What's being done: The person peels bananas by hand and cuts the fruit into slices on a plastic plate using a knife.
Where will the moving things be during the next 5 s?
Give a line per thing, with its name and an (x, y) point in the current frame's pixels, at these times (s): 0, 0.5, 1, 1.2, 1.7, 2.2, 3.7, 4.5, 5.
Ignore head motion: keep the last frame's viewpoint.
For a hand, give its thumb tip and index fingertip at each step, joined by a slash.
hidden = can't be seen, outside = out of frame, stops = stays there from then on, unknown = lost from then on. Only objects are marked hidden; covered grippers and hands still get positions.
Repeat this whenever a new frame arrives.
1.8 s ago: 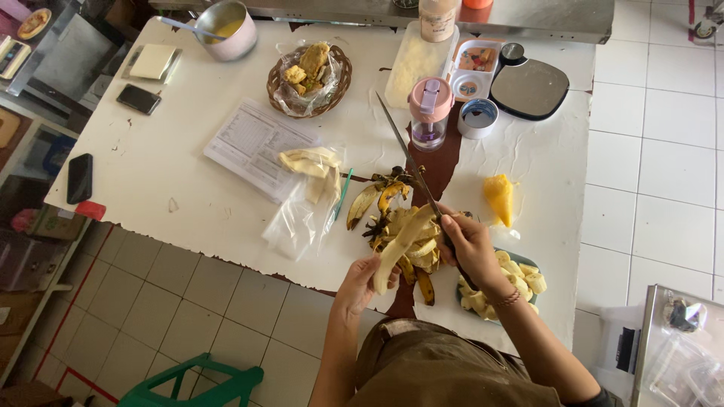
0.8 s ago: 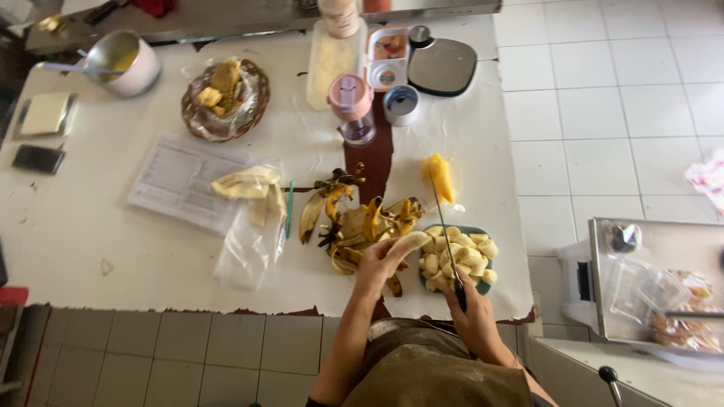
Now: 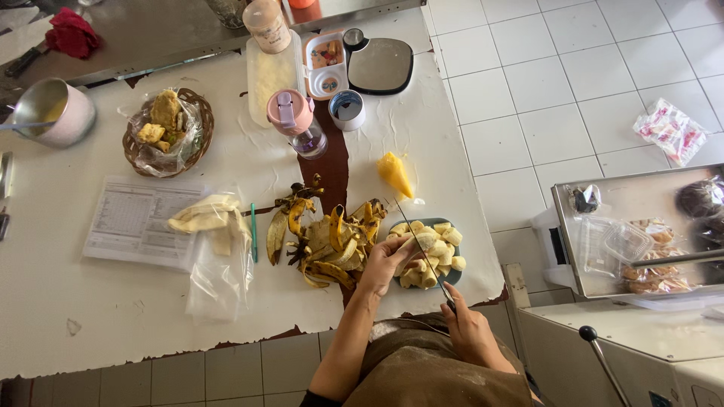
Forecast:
long black kitchen knife: (431, 267) (429, 270) (429, 279) (431, 274) (420, 279) (419, 280) (422, 285) (418, 287) (415, 275)
peeled banana: (414, 244) (411, 248) (407, 257) (393, 258) (403, 252) (405, 254) (401, 256) (406, 258) hidden
left hand: (411, 244)/(418, 237) (406, 250)/(409, 243) (399, 275)/(419, 244) (402, 263)/(392, 243) (398, 256)/(405, 243) (400, 257)/(408, 245) (391, 256)/(400, 243) (392, 260)/(400, 243) (396, 256)/(400, 249)
right hand: (446, 308)/(449, 284) (445, 305)/(443, 287) (446, 315)/(456, 275) (449, 313)/(459, 277) (434, 312)/(444, 277) (434, 314)/(439, 280) (433, 311)/(442, 278) (429, 310)/(434, 276) (435, 305)/(438, 279)

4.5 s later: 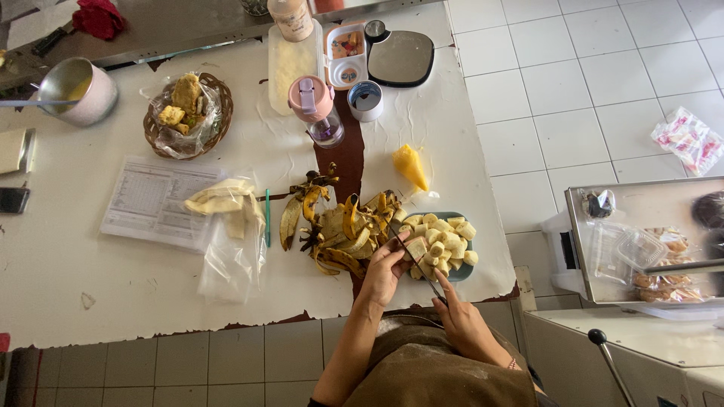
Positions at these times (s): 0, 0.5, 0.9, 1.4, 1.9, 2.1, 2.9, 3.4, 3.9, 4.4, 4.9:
long black kitchen knife: (425, 277) (423, 266) (429, 255) (447, 248) (494, 244) (475, 239) (471, 173) (458, 178) stops
left hand: (401, 250)/(409, 234) (404, 247)/(408, 240) (413, 259)/(408, 237) (405, 257)/(395, 234) (404, 252)/(392, 229) (407, 251)/(395, 226) (421, 253)/(408, 230) (420, 253)/(412, 231) (383, 259)/(382, 249) (380, 253)/(374, 245) (395, 268)/(386, 249)
right hand: (436, 301)/(442, 268) (441, 296)/(445, 271) (450, 294)/(452, 266) (461, 285)/(465, 262) (471, 282)/(497, 266) (455, 282)/(482, 263) (477, 205)/(487, 179) (478, 227)/(484, 208) (416, 214)/(417, 207) (391, 223)/(395, 211) (396, 218)/(403, 210)

